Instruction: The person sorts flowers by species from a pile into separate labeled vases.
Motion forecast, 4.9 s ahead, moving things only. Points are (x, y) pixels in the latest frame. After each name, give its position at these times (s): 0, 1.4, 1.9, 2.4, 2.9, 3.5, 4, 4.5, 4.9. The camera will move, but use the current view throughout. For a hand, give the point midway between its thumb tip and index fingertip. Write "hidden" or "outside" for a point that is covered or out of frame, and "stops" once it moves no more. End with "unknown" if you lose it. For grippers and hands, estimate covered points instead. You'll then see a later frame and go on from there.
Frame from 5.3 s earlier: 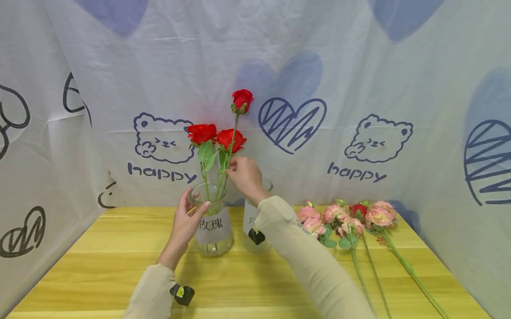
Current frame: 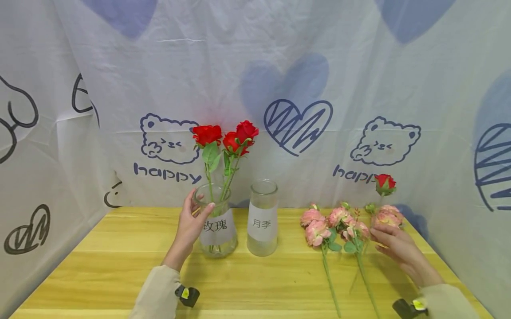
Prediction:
red rose: (374, 222) (363, 213) (351, 199) (341, 187) (324, 177) (298, 169) (285, 165) (276, 160) (268, 154)
right hand: (360, 225) (351, 212) (339, 197) (329, 185) (314, 175) (290, 170) (277, 167) (266, 164) (255, 162)

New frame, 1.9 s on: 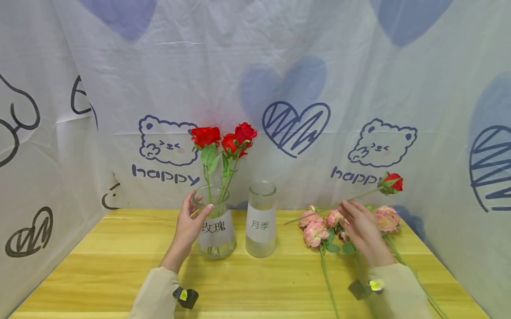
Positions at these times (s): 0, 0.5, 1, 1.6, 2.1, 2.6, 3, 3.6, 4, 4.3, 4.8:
red rose: (348, 200) (339, 188) (322, 178) (297, 170) (284, 167) (274, 162) (267, 156) (231, 151) (218, 152) (221, 155) (216, 173)
right hand: (337, 198) (327, 187) (312, 177) (288, 171) (275, 168) (264, 165) (254, 164) (224, 163) (216, 166) (219, 165) (223, 169)

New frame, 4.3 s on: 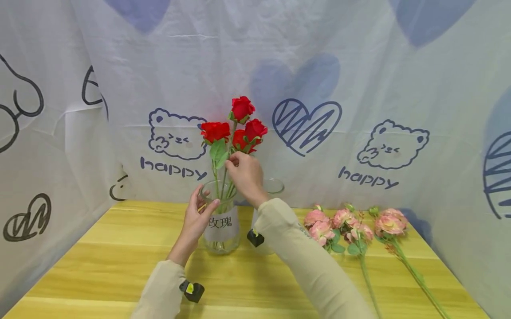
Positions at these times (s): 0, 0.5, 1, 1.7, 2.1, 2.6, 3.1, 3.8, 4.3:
red rose: (231, 152) (225, 169) stops
pink China rose stem: (327, 243) (327, 243) (327, 243) (327, 243) (327, 243) (327, 243) (327, 243) (327, 243) (353, 243)
right hand: (228, 161) (232, 165) (255, 170) (317, 179) (329, 190) (331, 205) (327, 224) (323, 239) (323, 248)

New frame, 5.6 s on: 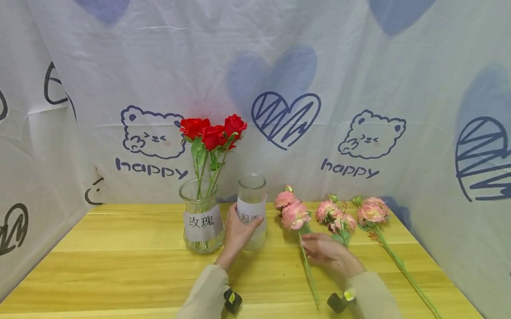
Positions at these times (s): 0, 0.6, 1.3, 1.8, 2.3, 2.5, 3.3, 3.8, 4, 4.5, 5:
pink China rose stem: (301, 235) (311, 226) (319, 206) (328, 181) (324, 153) (317, 147) (299, 148) (283, 148) (277, 155) (274, 152) (274, 152)
right hand: (297, 236) (303, 229) (308, 208) (315, 183) (309, 157) (302, 151) (289, 153) (276, 153) (273, 159) (280, 173) (287, 179)

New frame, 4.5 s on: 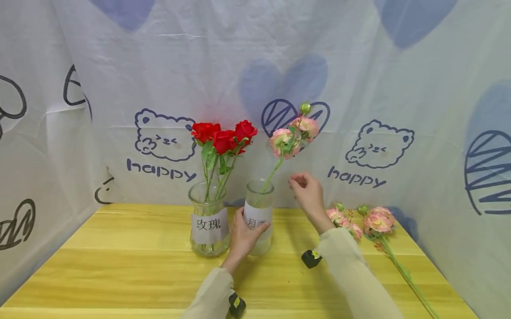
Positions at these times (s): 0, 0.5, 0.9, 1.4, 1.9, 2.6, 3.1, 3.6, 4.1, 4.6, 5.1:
pink China rose stem: (350, 232) (350, 232) (350, 232) (350, 232) (350, 232) (350, 232) (350, 232) (362, 247) (361, 247) (363, 239) (366, 230)
right hand: (287, 179) (294, 185) (302, 189) (316, 200) (342, 216) (349, 234) (348, 244) (342, 253) (345, 248) (347, 243) (344, 238)

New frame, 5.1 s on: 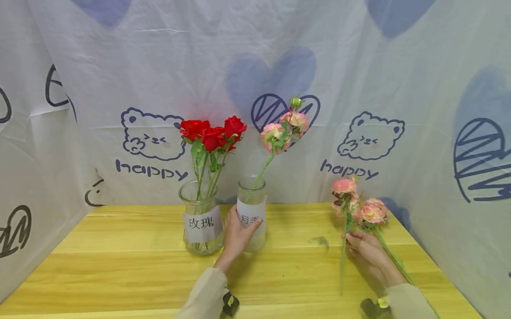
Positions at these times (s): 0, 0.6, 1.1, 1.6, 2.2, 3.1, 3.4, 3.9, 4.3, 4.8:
pink China rose stem: (347, 226) (350, 216) (334, 198) (330, 167) (320, 155) (285, 148) (272, 151) (260, 159) (250, 184) (250, 184)
right hand: (338, 232) (339, 221) (324, 201) (315, 171) (306, 158) (276, 158) (266, 161) (257, 168) (273, 171) (292, 177)

